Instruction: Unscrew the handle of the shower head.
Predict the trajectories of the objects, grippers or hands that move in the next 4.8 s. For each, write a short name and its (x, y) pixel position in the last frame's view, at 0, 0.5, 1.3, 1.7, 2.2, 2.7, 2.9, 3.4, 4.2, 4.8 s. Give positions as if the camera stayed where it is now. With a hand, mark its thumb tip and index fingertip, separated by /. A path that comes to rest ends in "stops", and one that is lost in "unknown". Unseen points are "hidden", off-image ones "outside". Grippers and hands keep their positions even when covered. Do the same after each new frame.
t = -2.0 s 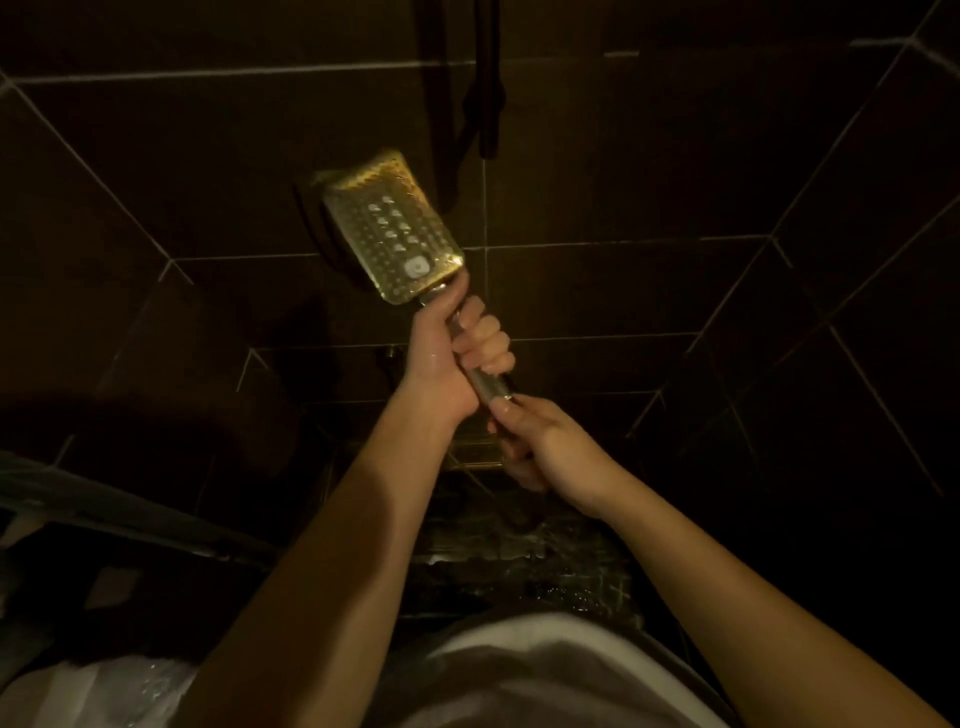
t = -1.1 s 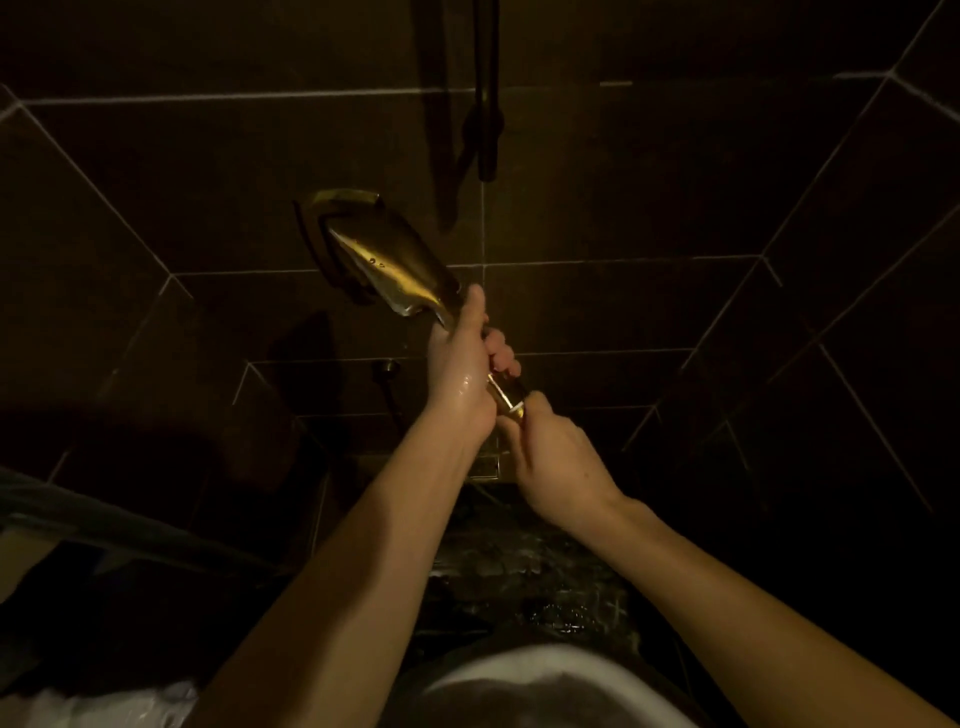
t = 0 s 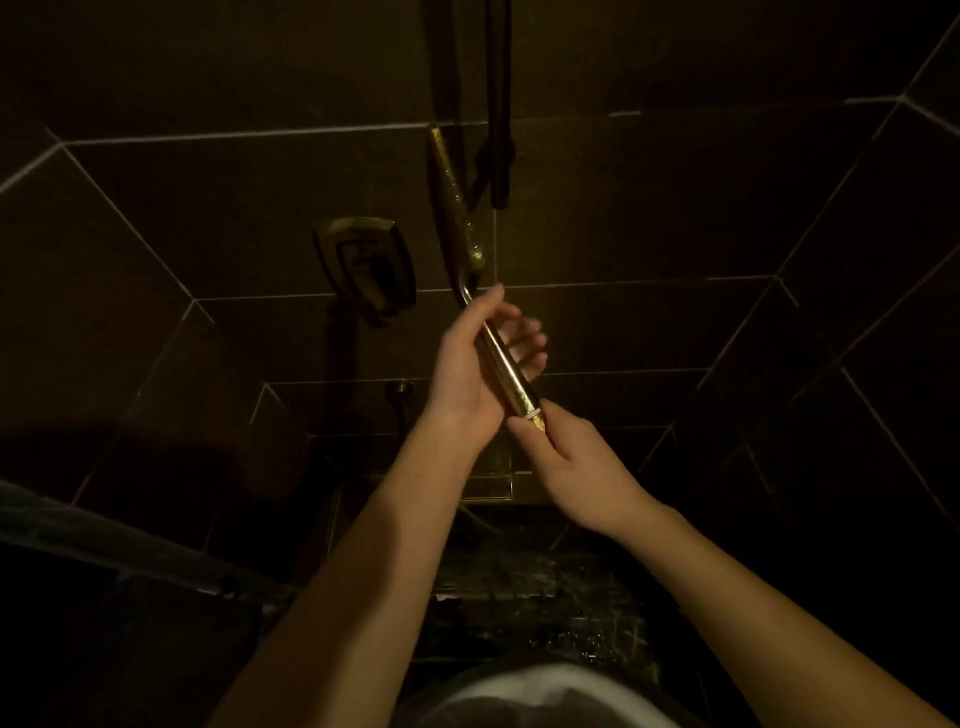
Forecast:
gold handheld shower head: (471, 282) (439, 300) (453, 282) (466, 229) (458, 261) (415, 262) (422, 260) (458, 222) (480, 219) (473, 213)
metal shower hose: (538, 425) (540, 416) (560, 418) (563, 541) (559, 402) (548, 405) (546, 408) (553, 395) (554, 385) (565, 383)
left hand: (509, 294)/(523, 315) (495, 278)/(493, 322) (518, 277)/(511, 306) (494, 235)/(499, 287) (521, 245)/(533, 266) (505, 261)/(484, 297) (500, 260)/(498, 269) (523, 221)/(519, 235) (513, 237)/(542, 253) (536, 245)/(521, 219)
right hand: (509, 418)/(509, 434) (522, 421)/(536, 419) (532, 419)/(536, 423) (515, 409)/(529, 437) (524, 401)/(527, 419) (516, 411)/(522, 418) (516, 411)/(519, 405) (518, 394)/(517, 413) (523, 380)/(514, 388) (528, 382)/(527, 385)

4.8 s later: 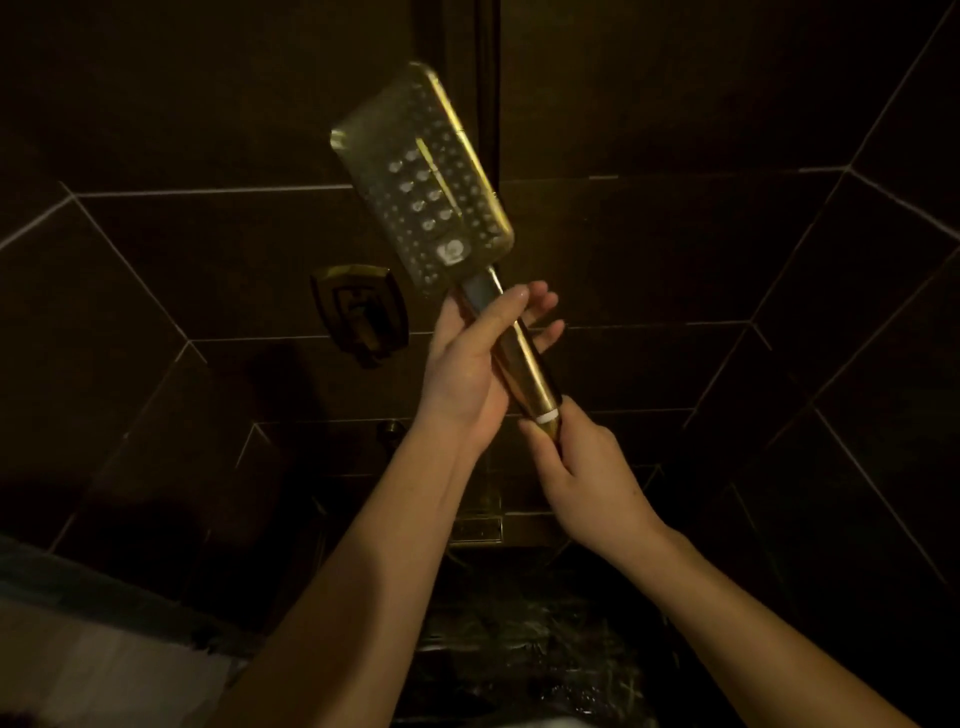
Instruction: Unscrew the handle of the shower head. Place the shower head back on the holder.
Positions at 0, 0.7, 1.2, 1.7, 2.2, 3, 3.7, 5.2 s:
gold handheld shower head: (466, 270) (440, 292) (334, 222) (391, 295) (447, 326) (472, 308) outside outside
metal shower hose: (552, 428) (534, 440) (560, 484) (608, 574) (624, 522) (620, 464) outside outside
left hand: (524, 300)/(510, 275) (509, 292)/(501, 325) (426, 226)/(424, 247) (453, 318)/(452, 345) (469, 347)/(464, 366) (486, 328)/(484, 337) outside outside
right hand: (518, 427)/(517, 429) (506, 439)/(506, 438) (530, 477)/(536, 489) (532, 449)/(540, 454) (555, 417)/(555, 432) (551, 372)/(555, 378) outside outside

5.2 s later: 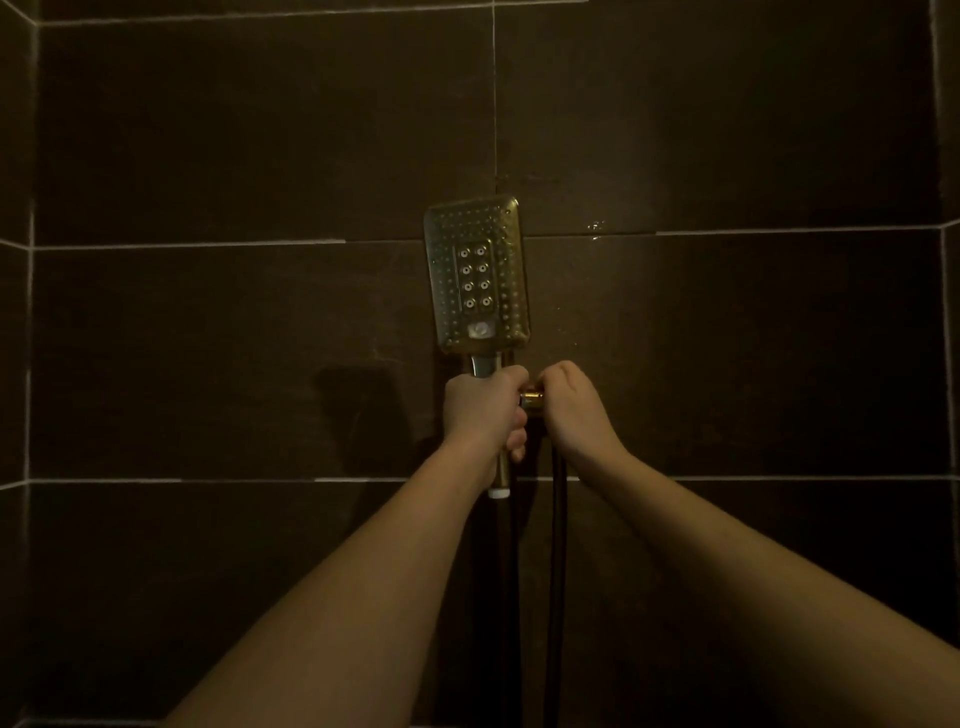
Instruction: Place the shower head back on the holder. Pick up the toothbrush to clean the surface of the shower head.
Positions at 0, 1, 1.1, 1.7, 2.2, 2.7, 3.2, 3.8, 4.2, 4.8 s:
gold handheld shower head: (482, 339) outside outside hidden hidden outside outside outside outside outside
metal shower hose: (558, 578) (549, 659) stops
left hand: (526, 381)/(526, 393) outside unknown

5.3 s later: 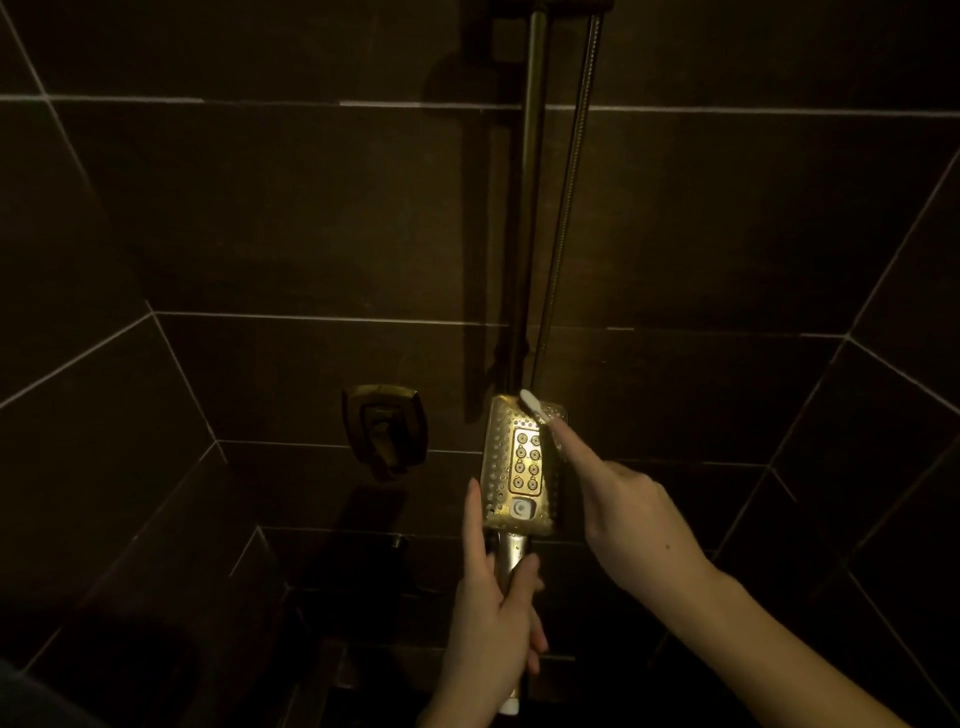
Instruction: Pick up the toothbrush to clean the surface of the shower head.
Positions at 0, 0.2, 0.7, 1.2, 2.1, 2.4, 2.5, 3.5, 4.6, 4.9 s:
gold handheld shower head: (519, 519) (519, 519) (515, 521) (497, 521) (499, 528) (493, 528) (498, 527) (506, 525) (482, 512) (474, 507)
white toothbrush: (550, 423) (522, 455) (536, 439) (502, 462) (531, 429) (488, 489) (513, 454) (526, 461) (498, 512) (499, 527)
right hand: (572, 479)/(571, 400) (556, 505)/(546, 426) (548, 492)/(534, 413) (527, 505)/(516, 426) (557, 477)/(542, 406) (510, 534)/(494, 460) (533, 504)/(528, 432) (539, 516)/(534, 440) (531, 570)/(503, 493) (536, 593)/(501, 510)

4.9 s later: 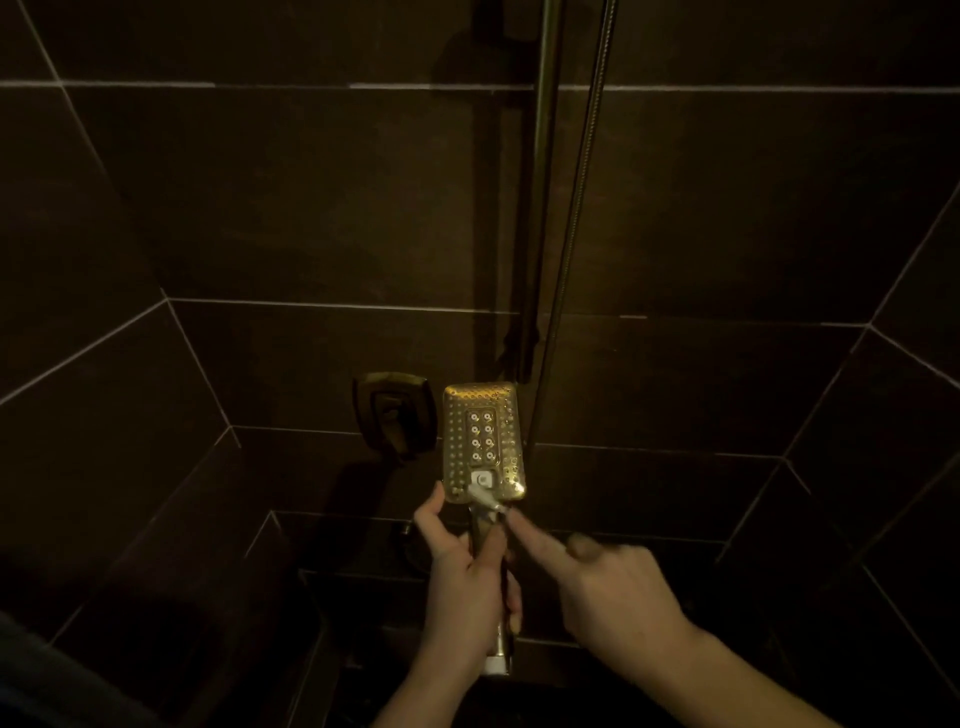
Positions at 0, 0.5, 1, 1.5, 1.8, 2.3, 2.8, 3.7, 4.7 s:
gold handheld shower head: (483, 494) (475, 494) (470, 483) (479, 491) (485, 495) (496, 511) (506, 513) (528, 478) (521, 495)
white toothbrush: (507, 513) (539, 494) (547, 477) (516, 512) (526, 500) (534, 486) (542, 423) (586, 374) (534, 419)
left hand: (497, 524)/(451, 475) (495, 523)/(445, 476) (492, 509)/(440, 460) (501, 519)/(445, 469) (508, 524)/(449, 474) (516, 544)/(459, 489) (523, 550)/(466, 489) (545, 514)/(485, 452) (558, 539)/(484, 475)
right hand: (544, 580)/(510, 496) (570, 578)/(541, 477) (584, 571)/(553, 466) (562, 634)/(532, 494) (554, 593)/(527, 485) (553, 543)/(548, 468) (548, 484)/(554, 401) (595, 452)/(605, 361) (539, 488)/(559, 399)

